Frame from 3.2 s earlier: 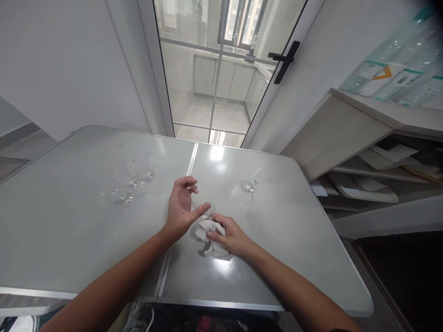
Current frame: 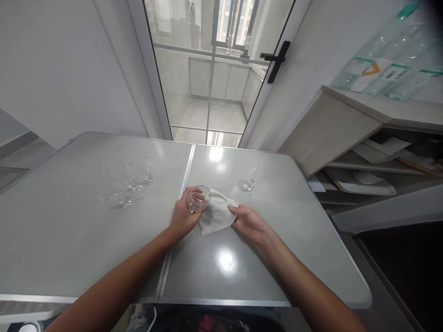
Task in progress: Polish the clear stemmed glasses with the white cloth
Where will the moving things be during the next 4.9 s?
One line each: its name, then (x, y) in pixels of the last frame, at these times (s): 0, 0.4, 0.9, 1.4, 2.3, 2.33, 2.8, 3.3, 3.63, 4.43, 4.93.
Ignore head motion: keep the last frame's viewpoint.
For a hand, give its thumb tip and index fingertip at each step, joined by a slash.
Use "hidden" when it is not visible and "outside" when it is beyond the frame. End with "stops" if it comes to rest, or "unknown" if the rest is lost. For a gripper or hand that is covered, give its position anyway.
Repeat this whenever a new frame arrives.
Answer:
white cloth: (217, 213) (242, 193) (224, 211) (229, 209) (233, 205) (232, 206) (234, 207) (231, 216) (232, 209) stops
clear stemmed glass: (198, 200) (210, 204) (216, 213) (220, 210) (220, 207) (220, 207) (221, 203) (218, 206) (217, 209) (219, 206) (221, 207)
left hand: (210, 204)/(201, 194) (216, 215)/(213, 198) (220, 225)/(218, 206) (223, 222)/(216, 202) (219, 216)/(218, 202) (219, 216)/(217, 203) (212, 205)/(208, 204) (204, 198)/(201, 204) (200, 198)/(199, 204) (204, 199)/(203, 205) (205, 200)/(204, 204)
right hand: (229, 206)/(223, 204) (242, 202)/(245, 193) (224, 223)/(221, 196) (236, 205)/(232, 188) (232, 205)/(234, 190) (232, 206)/(233, 190) (227, 209)/(230, 192) (228, 206)/(228, 192) (224, 218)/(226, 200) (227, 208)/(230, 190) (230, 203)/(232, 189)

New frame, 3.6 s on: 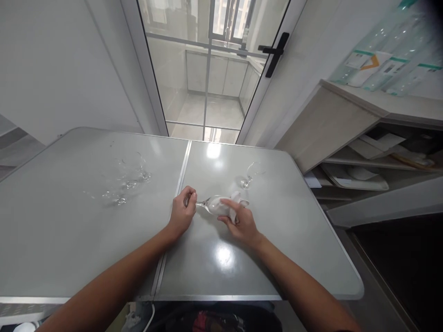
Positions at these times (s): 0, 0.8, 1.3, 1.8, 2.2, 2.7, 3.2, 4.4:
white cloth: (228, 206) (229, 206) (230, 204) (234, 200) (227, 202) (233, 203) (235, 204) (216, 208)
clear stemmed glass: (213, 206) (215, 203) (217, 203) (221, 203) (214, 202) (218, 202) (221, 205) (226, 219)
left hand: (196, 194)/(195, 201) (200, 196)/(199, 201) (202, 197)/(201, 201) (210, 205)/(206, 206) (204, 195)/(200, 198) (208, 203)/(204, 206) (212, 209)/(210, 214) (215, 210)/(213, 217)
right hand: (220, 215)/(223, 197) (224, 205)/(227, 186) (227, 200)/(229, 186) (232, 196)/(234, 185) (221, 212)/(221, 195) (228, 203)/(230, 187) (231, 199)/(230, 186) (248, 192)/(222, 197)

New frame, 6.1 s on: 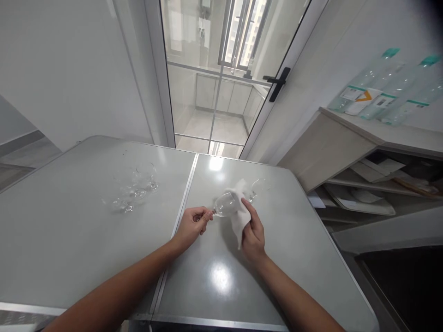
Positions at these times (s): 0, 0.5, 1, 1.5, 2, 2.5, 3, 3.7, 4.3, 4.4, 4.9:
white cloth: (239, 213) (224, 221) (231, 232) (218, 220) (216, 234) (214, 247) (217, 260) (211, 238) (229, 206) (224, 218) (233, 213)
clear stemmed glass: (224, 206) (227, 233) (228, 220) (226, 210) (209, 216) (210, 217) (206, 216) (206, 214) (205, 207) stops
left hand: (211, 211)/(210, 222) (219, 238)/(216, 243) (219, 220)/(218, 209) (221, 229)/(218, 208) (217, 220)/(213, 205) (215, 217)/(212, 205) (214, 221)/(211, 206) (213, 219)/(208, 200) (206, 212)/(202, 197) (202, 207)/(200, 195) (201, 204)/(198, 194)
right hand: (242, 218)/(241, 200) (228, 223)/(221, 223) (234, 221)/(218, 208) (225, 219)/(220, 214) (215, 228)/(213, 231) (217, 229)/(213, 239) (215, 230)/(212, 240) (221, 230)/(213, 223) (228, 232)/(222, 212) (223, 235)/(217, 218) (238, 214)/(236, 210)

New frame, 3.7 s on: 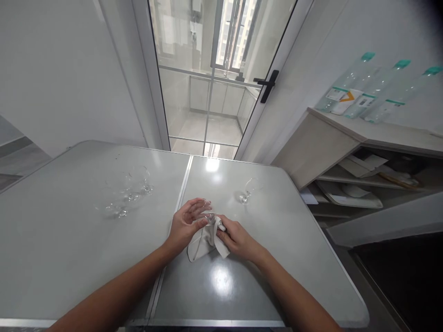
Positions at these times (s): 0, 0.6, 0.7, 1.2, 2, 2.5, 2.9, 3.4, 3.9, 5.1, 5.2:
white cloth: (206, 239) (224, 207) (218, 219) (228, 213) (219, 227) (224, 227) (214, 241) hidden hidden (217, 230) (217, 230)
clear stemmed glass: (201, 216) (200, 208) (198, 208) (199, 207) (210, 233) (206, 222) (204, 214) (218, 207) (248, 203) (253, 201) (253, 201)
left hand: (207, 220)/(203, 202) (200, 214)/(197, 198) (197, 209)/(194, 196) (195, 206)/(193, 196) (214, 254)/(210, 221) (208, 235)/(200, 208) (209, 222)/(203, 201) (209, 219)/(204, 198) (206, 216)/(206, 208) (207, 214)/(208, 216) (202, 207)/(202, 213)
right hand: (216, 230)/(209, 224) (223, 232)/(217, 213) (218, 236)/(212, 219) (233, 214)/(231, 210) (218, 227)/(219, 220) (229, 225)/(227, 228) (217, 243)/(205, 227) (223, 243)/(214, 216) (242, 234)/(243, 211) (223, 219)/(227, 221) (224, 214)/(226, 222)

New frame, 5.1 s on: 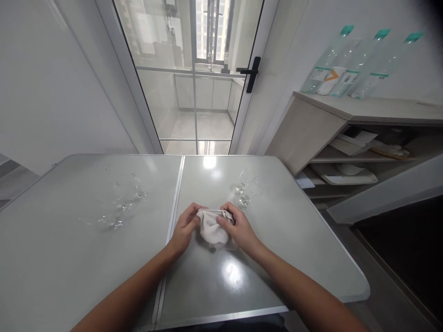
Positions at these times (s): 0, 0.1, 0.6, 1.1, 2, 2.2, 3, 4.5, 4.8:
white cloth: (213, 228) (214, 228) (211, 223) (210, 220) (206, 225) (205, 228) (205, 231) (216, 235) (215, 232)
left hand: (202, 213)/(203, 215) (196, 207)/(197, 213) (194, 206)/(189, 199) (202, 211)/(202, 205) (192, 204)/(201, 199) (191, 203)/(202, 198) (195, 226)/(196, 218) (206, 235)/(195, 240) (202, 240)/(200, 245)
right hand: (218, 216)/(223, 217) (219, 211)/(223, 218) (218, 215)/(217, 213) (228, 203)/(223, 207) (227, 217)/(218, 217) (226, 222)/(219, 230) (223, 213)/(220, 221) (226, 222)/(224, 225) (231, 229)/(225, 228)

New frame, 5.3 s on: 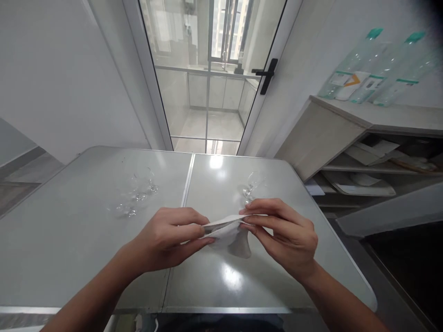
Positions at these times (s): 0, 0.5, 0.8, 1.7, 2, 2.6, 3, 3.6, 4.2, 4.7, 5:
white cloth: (228, 234) (222, 230) (221, 225) (206, 241) (209, 254) (225, 243) (231, 267) (220, 248) (230, 213) (230, 257) (236, 238)
clear stemmed glass: (122, 208) (122, 208) (122, 208) (122, 208) (122, 208) (122, 208) (122, 208) (118, 212) (171, 216) (212, 251) (216, 232)
left hand: (205, 240)/(205, 245) (205, 224)/(201, 230) (202, 217)/(195, 222) (194, 232)/(206, 232) (191, 244)/(212, 242) (198, 243)/(212, 240) (208, 256)/(209, 258) (129, 212)/(100, 209) (184, 225)/(177, 204) (216, 265)/(223, 240) (219, 244)/(213, 234)
right hand: (252, 224)/(246, 222) (247, 215)/(249, 218) (246, 216)/(252, 218) (231, 246)/(223, 255) (226, 240)/(220, 245) (246, 241)/(242, 243) (249, 295)/(222, 244) (228, 253)/(220, 242) (231, 232)/(229, 215) (223, 265)/(220, 224) (231, 246)/(224, 218)

